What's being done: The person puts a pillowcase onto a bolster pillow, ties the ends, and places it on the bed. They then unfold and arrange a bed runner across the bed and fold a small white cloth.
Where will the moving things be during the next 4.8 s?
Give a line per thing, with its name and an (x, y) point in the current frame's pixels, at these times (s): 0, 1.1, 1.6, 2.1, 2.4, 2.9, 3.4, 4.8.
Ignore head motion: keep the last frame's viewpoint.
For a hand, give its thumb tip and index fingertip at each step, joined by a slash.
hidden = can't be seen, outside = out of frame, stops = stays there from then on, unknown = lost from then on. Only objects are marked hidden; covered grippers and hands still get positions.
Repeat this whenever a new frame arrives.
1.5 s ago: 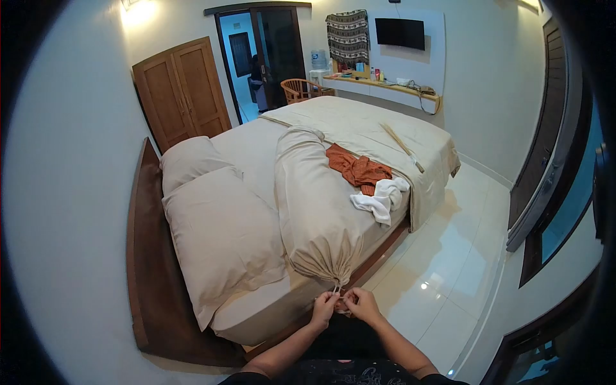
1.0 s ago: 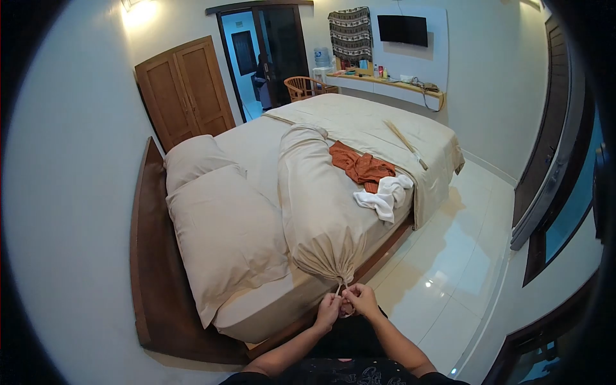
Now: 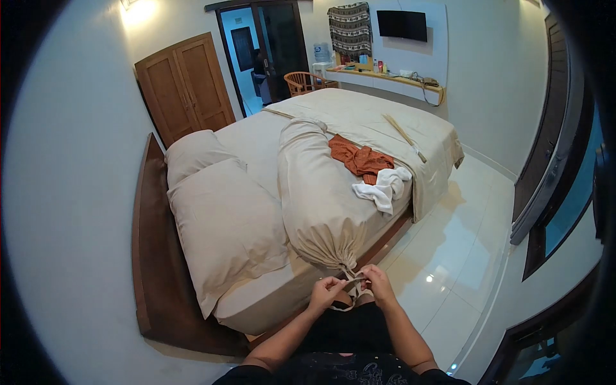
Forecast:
beige bolster pillow with drawstring cover: (316, 187) (316, 186) (317, 187) (315, 186) (315, 186) (310, 177) (309, 181) (294, 150)
left hand: (343, 281)/(343, 284) (313, 264)/(311, 273) (293, 251)/(295, 259) (287, 241)/(288, 251) (294, 249)/(295, 256) (298, 233)/(289, 229) (319, 235)/(303, 228) (249, 205)/(258, 197)
right hand: (365, 270)/(362, 274) (420, 249)/(420, 259) (432, 247)/(429, 256) (430, 245)/(426, 252) (416, 243)/(415, 251) (340, 188)/(349, 196) (318, 175)/(330, 171) (400, 103)/(400, 102)

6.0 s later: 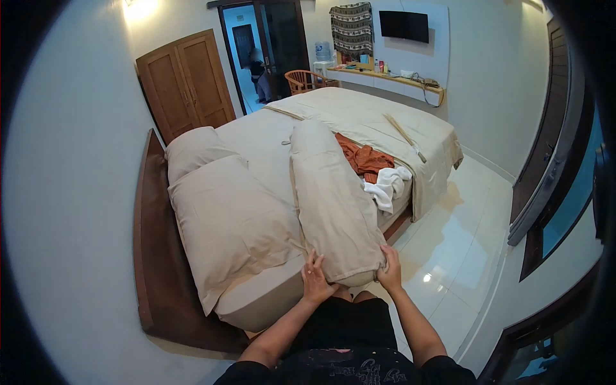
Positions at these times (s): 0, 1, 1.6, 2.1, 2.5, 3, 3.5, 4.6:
beige bolster pillow with drawstring cover: (328, 193) (329, 193) (331, 195) (337, 198) (340, 200) (339, 199) stops
left hand: (343, 285)/(320, 255) (311, 278)/(309, 267) (313, 296)/(311, 281) (389, 298)/(395, 287) (384, 285)/(388, 283) (379, 279)/(382, 277) (371, 274)/(378, 270) (332, 286)/(331, 282)
right hand: (381, 268)/(382, 246) (350, 285)/(365, 273) (378, 284)/(376, 279) (396, 301)/(405, 309) (416, 310)/(428, 317) (477, 309)/(471, 318) (515, 312)/(502, 320) (380, 294)/(383, 281)

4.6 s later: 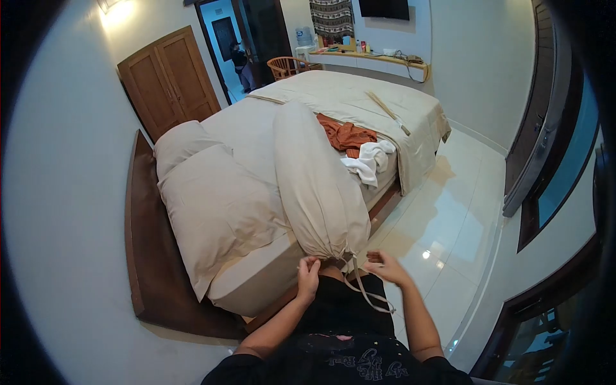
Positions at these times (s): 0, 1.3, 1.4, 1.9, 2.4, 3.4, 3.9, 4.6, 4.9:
left hand: (317, 261)/(316, 258) (339, 240)/(366, 244) (342, 237)/(371, 240) (346, 222)/(351, 227) (340, 241)/(346, 242) (335, 225)/(350, 235) (339, 253)/(350, 258) (346, 260)/(356, 259) (338, 258)/(341, 263)
right hand: (365, 266)/(369, 254) (356, 259)/(360, 282) (357, 260)/(361, 284) (343, 285)/(352, 301) (353, 270)/(358, 290) (342, 292)/(354, 306) (351, 291)/(360, 286) (348, 267)/(354, 264) (352, 271)/(355, 268)

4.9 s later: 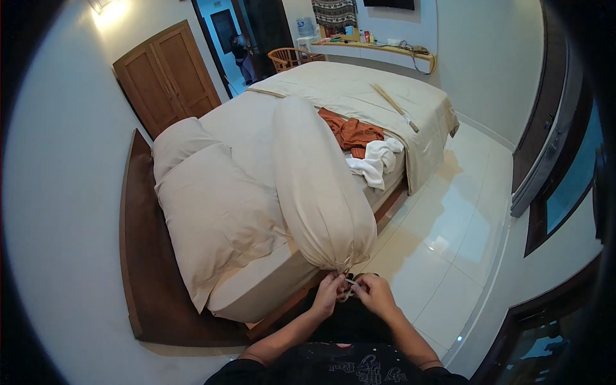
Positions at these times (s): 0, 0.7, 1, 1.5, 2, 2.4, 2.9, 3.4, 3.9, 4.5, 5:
beige bolster pillow with drawstring cover: (315, 176) (314, 176) (314, 176) (314, 177) (313, 179) (315, 175) (315, 177) (315, 177) (313, 177) (309, 169) (303, 162)
left hand: (341, 273)/(345, 278) (342, 278)/(344, 277) (345, 281)/(348, 278) (337, 279)/(338, 283) (284, 258)/(281, 269) (264, 242)/(264, 253) (269, 248)/(276, 258) (267, 240)/(272, 253) (282, 254)/(282, 263) (320, 206)/(306, 189) (287, 158)/(269, 154)
right hand: (355, 288)/(359, 285) (349, 278)/(354, 271) (348, 282)/(347, 274) (378, 265)/(376, 270) (427, 245)/(427, 259) (431, 246)/(432, 258) (433, 239)/(427, 242) (423, 241)/(417, 247) (411, 241)/(407, 250) (324, 208)/(335, 188) (313, 156)/(324, 144)

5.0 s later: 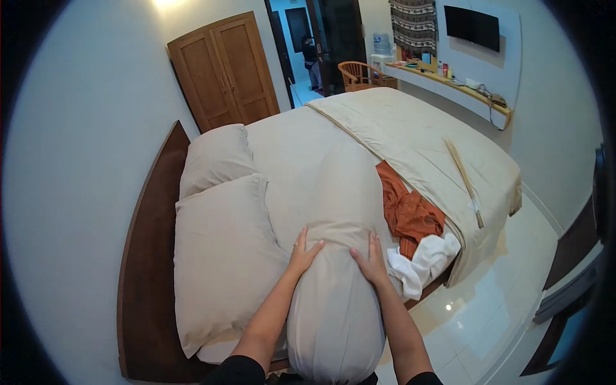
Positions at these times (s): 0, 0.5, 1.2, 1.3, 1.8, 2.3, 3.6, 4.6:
beige bolster pillow with drawstring cover: (341, 245) (338, 228) (277, 192) (275, 191) (285, 191) (287, 189) stops
rust-orange patterned bed runner: (409, 210) (409, 210) (409, 210) (409, 210) (409, 210) (409, 210) (404, 212) (423, 194)
small white cloth: (423, 263) (423, 263) (423, 263) (423, 263) (423, 263) (422, 261) (370, 240) (370, 240)
straw bed broom: (466, 183) (466, 183) (466, 183) (466, 183) (466, 183) (466, 183) (466, 183) (516, 175)
left hand: (322, 243)/(304, 227) (299, 217)/(292, 208) (270, 184)/(250, 179) (273, 199)/(253, 192) (278, 216)/(262, 217) (299, 245)/(280, 248) (415, 234)/(403, 241) (437, 205)/(427, 204)
right hand: (353, 252)/(372, 234) (368, 203)/(357, 206) (278, 179)/(287, 169) (282, 190)/(289, 177) (327, 214)/(331, 210) (425, 257)/(440, 238) (461, 224)/(460, 224) (512, 187)/(511, 189)

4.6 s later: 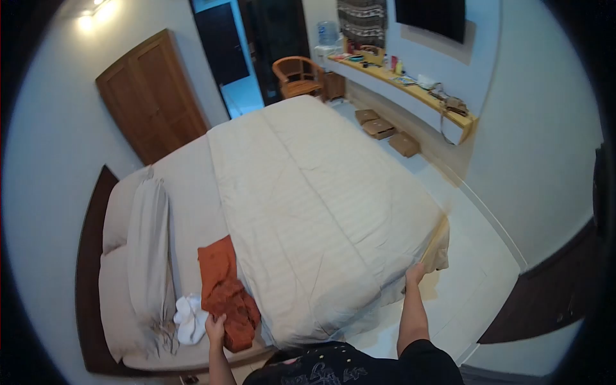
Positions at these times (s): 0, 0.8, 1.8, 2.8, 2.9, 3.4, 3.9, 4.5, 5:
rust-orange patterned bed runner: (227, 294) (221, 303) (215, 259) (242, 266) (243, 268) (241, 271) (242, 271) (213, 196) (270, 266)
straw bed broom: (434, 243) (236, 248) (196, 226) stops
left hand: (224, 316)/(220, 309) (212, 334)/(216, 331) (161, 277)/(160, 273) (181, 268)/(194, 258) (184, 269)/(197, 259) (187, 269)/(201, 259) (190, 264)/(192, 261) (115, 210)/(119, 202) (254, 319)/(255, 321)
right hand: (416, 263)/(416, 265) (256, 278)/(259, 267) (204, 230)/(201, 215) (259, 227)/(276, 218) (262, 241)/(262, 238) (254, 242)/(253, 243) (269, 226)/(266, 229) (244, 116)/(241, 113) (309, 278)/(311, 280)

